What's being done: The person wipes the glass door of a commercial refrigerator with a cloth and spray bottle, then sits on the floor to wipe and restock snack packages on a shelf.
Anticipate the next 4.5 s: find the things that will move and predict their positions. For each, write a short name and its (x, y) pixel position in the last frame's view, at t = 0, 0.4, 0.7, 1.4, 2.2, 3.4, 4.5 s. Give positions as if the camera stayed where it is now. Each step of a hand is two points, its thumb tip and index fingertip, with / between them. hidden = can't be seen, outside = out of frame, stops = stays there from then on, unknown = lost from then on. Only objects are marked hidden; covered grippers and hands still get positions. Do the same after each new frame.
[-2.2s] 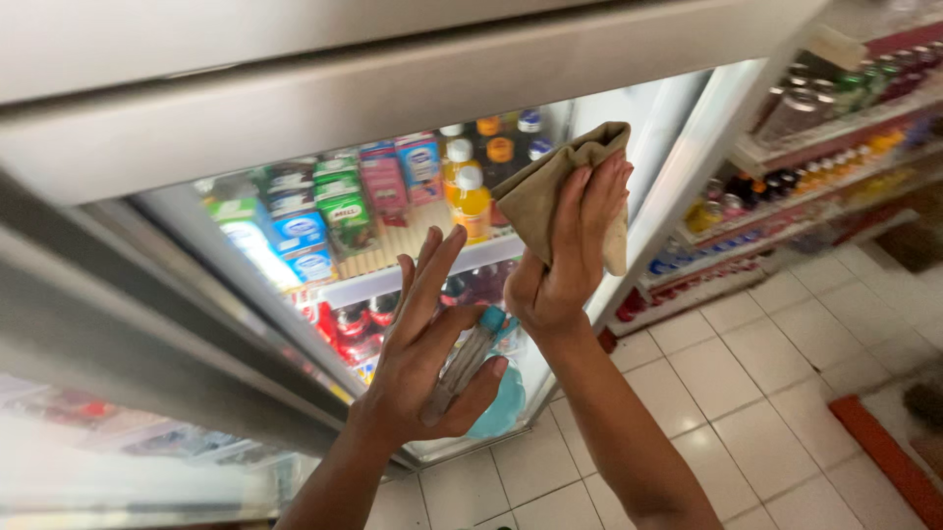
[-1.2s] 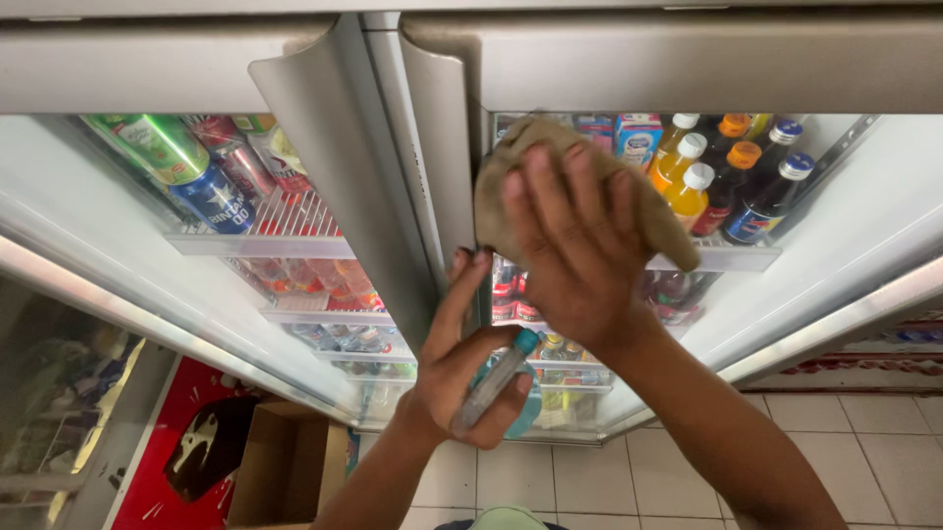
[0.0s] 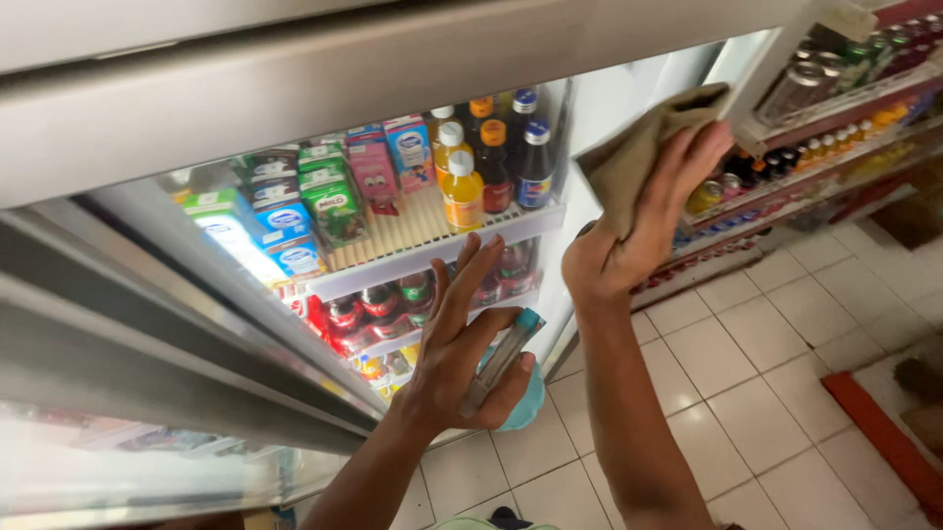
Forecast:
olive-khaki cleaning cloth: (645, 155) (272, 243) (343, 311) (388, 282) (652, 201) (397, 264) (430, 330)
blue spray bottle: (508, 371) (336, 451) (302, 464) (322, 454) (457, 399) (387, 445) (363, 466)
left hand: (520, 355)/(519, 322) (329, 449)/(320, 399) (300, 439)/(288, 403) (319, 438)/(311, 400) (465, 381)/(463, 350) (387, 426)/(378, 395) (359, 444)/(351, 419)
right hand: (629, 201)/(683, 142) (299, 281)/(233, 238) (317, 344)/(272, 329) (401, 295)/(373, 271) (618, 229)/(642, 186) (396, 305)/(364, 261) (426, 347)/(394, 335)

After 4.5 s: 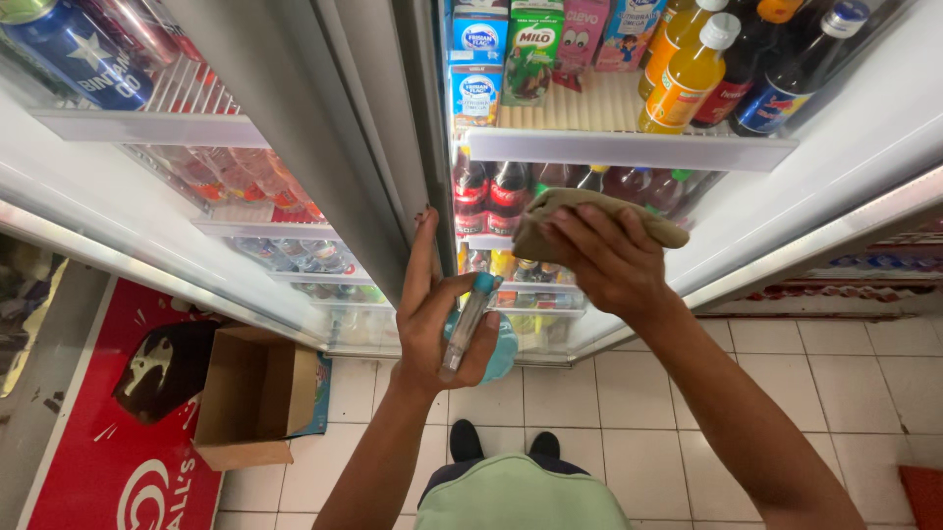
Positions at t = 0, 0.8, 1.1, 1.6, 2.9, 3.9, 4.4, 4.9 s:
olive-khaki cleaning cloth: (589, 224) (890, 200) (886, 274) (704, 186) (554, 257) (776, 253) (794, 242) (531, 230)
blue spray bottle: (479, 333) (651, 314) (707, 312) (578, 317) (464, 338) (655, 347) (634, 346) (492, 347)
left hand: (484, 308)/(479, 281) (675, 288)/(671, 260) (762, 281)/(749, 262) (592, 303)/(584, 272) (471, 323)/(466, 298) (671, 341)/(665, 314) (648, 339)/(645, 317) (487, 341)/(480, 319)
right hand: (576, 241)/(547, 214) (861, 226)/(904, 180) (873, 292)/(931, 256) (645, 219)/(711, 173) (554, 268)/(532, 252) (726, 274)/(776, 248) (746, 259)/(810, 231) (492, 263)/(509, 228)

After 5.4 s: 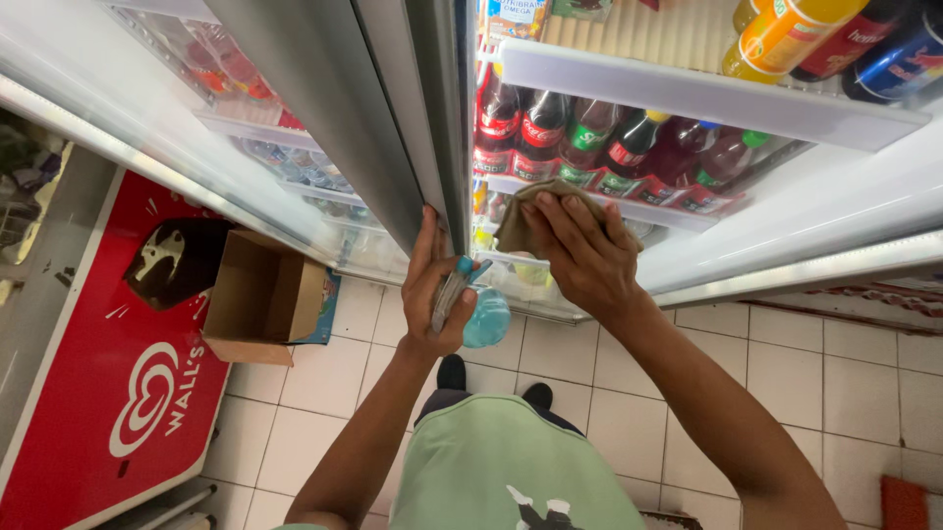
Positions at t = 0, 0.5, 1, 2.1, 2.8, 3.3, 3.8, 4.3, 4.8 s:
olive-khaki cleaning cloth: (553, 213) (561, 231) (503, 201) (792, 335) (734, 278) (568, 235) (548, 257) (510, 231) (515, 230)
blue spray bottle: (470, 303) (468, 302) (500, 307) (670, 333) (636, 315) (506, 304) (450, 303) (446, 300) (454, 304)
left hand: (466, 285)/(470, 264) (468, 284)/(469, 260) (504, 303)/(501, 274) (700, 317)/(702, 303) (653, 311)/(651, 297) (495, 303)/(508, 282) (443, 290)/(463, 270) (428, 292)/(453, 274) (442, 294)/(462, 276)
right hand: (545, 229)/(528, 203) (548, 245)/(524, 224) (485, 221)/(470, 193) (784, 360)/(824, 340) (697, 278)/(741, 263) (534, 252)/(564, 226) (526, 264)/(505, 246) (469, 246)/(462, 224) (505, 247)/(490, 223)

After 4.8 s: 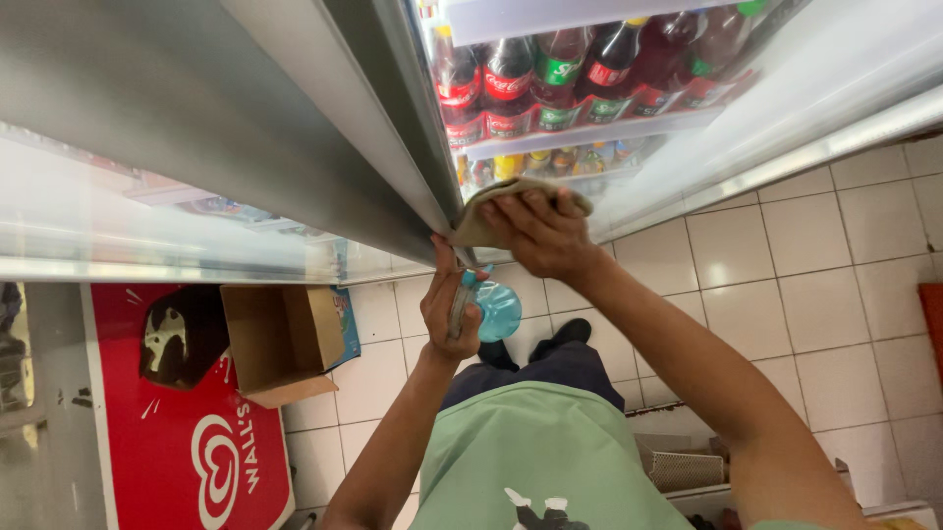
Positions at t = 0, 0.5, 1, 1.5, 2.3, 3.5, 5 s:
olive-khaki cleaning cloth: (516, 203) (669, 189) (747, 175) (703, 258) (664, 216) (567, 206) (507, 237)
blue spray bottle: (483, 306) (575, 298) (648, 274) (648, 275) (594, 274) (529, 304) (470, 317)
left hand: (469, 304)/(479, 272) (578, 296)/(578, 271) (659, 270)/(655, 247) (670, 247)/(669, 242) (605, 255)/(597, 235) (524, 306)/(507, 260) (473, 308)/(473, 281)
right hand: (511, 225)/(487, 206) (647, 202)/(667, 177) (727, 198)/(768, 170) (706, 264)/(711, 247) (669, 208)/(680, 203) (542, 235)/(559, 194) (502, 251)/(471, 238)

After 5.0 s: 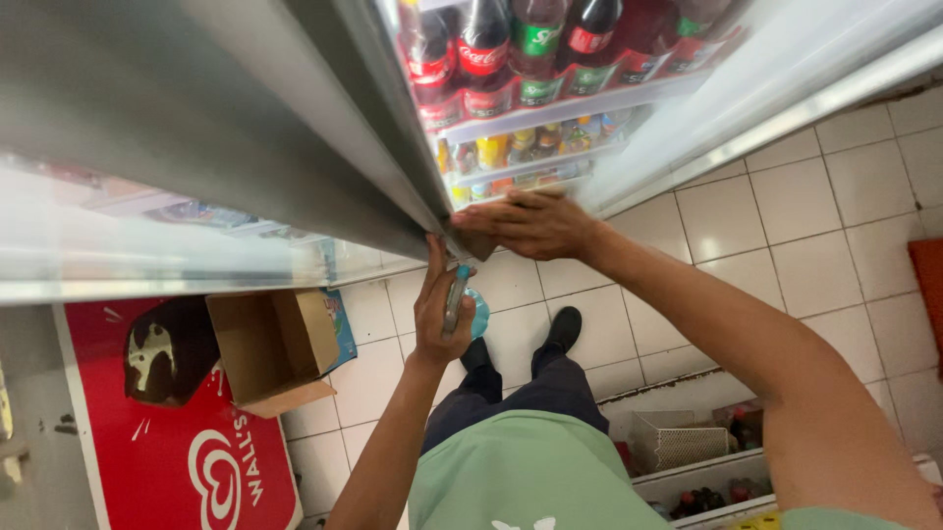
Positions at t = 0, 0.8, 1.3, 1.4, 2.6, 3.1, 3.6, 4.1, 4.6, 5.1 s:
olive-khaki cleaning cloth: (498, 218) (676, 185) (676, 225) (690, 197) (542, 210) (639, 185) (597, 193) (530, 222) (502, 220) (655, 192)
blue spray bottle: (464, 305) (603, 265) (579, 273) (559, 280) (536, 271) (566, 273) (494, 290) (465, 299) (472, 296) (567, 268)
left hand: (467, 295)/(466, 267) (613, 253)/(611, 235) (590, 251)/(584, 244) (567, 260)/(562, 248) (534, 258)/(521, 230) (562, 259)/(558, 234) (489, 283)/(481, 247) (464, 285)/(465, 260) (470, 286)/(454, 246) (573, 254)/(570, 234)
right hand: (494, 233)/(460, 221) (681, 186)/(669, 169) (677, 240)/(679, 225) (666, 212)/(682, 194) (528, 235)/(531, 209) (591, 212)/(623, 183) (553, 219)/(584, 188) (527, 242)/(498, 228) (484, 251)/(467, 231) (648, 216)/(627, 200)

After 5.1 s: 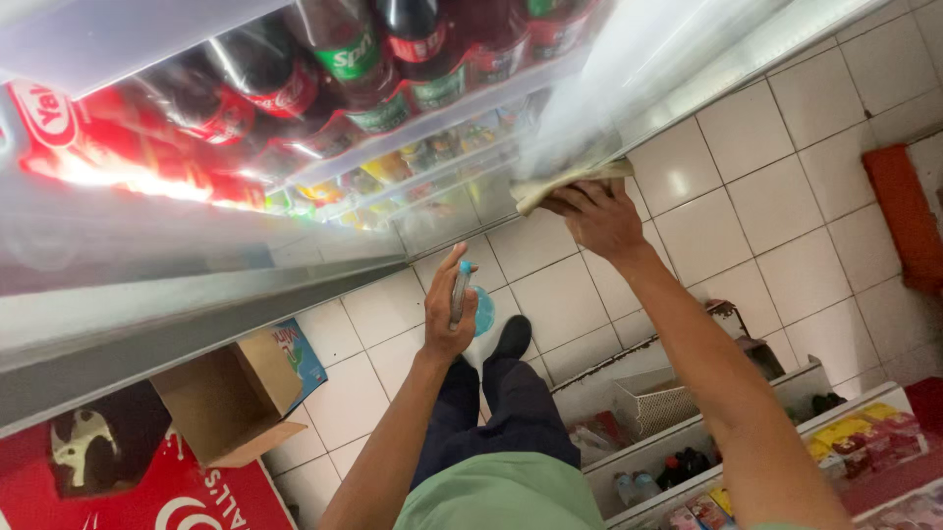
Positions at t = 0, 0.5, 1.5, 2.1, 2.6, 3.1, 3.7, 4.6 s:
olive-khaki cleaning cloth: (567, 181) (462, 228) (490, 220) (547, 198) (408, 253) (536, 200) (536, 223) (224, 403)
blue spray bottle: (470, 300) (453, 318) (456, 312) (460, 312) (404, 348) (495, 303) (502, 318) outside
left hand: (472, 285)/(469, 260) (448, 295)/(447, 280) (446, 290)/(446, 280) (452, 287)/(454, 278) (389, 327)/(385, 307) (497, 280)/(494, 262) (504, 295)/(502, 275) (62, 526)/(81, 493)
right hand: (566, 208)/(537, 196) (459, 264)/(435, 248) (468, 240)/(497, 218) (489, 226)/(517, 198) (409, 280)/(380, 269) (557, 211)/(529, 207) (555, 230)/(544, 222) (213, 426)/(233, 406)

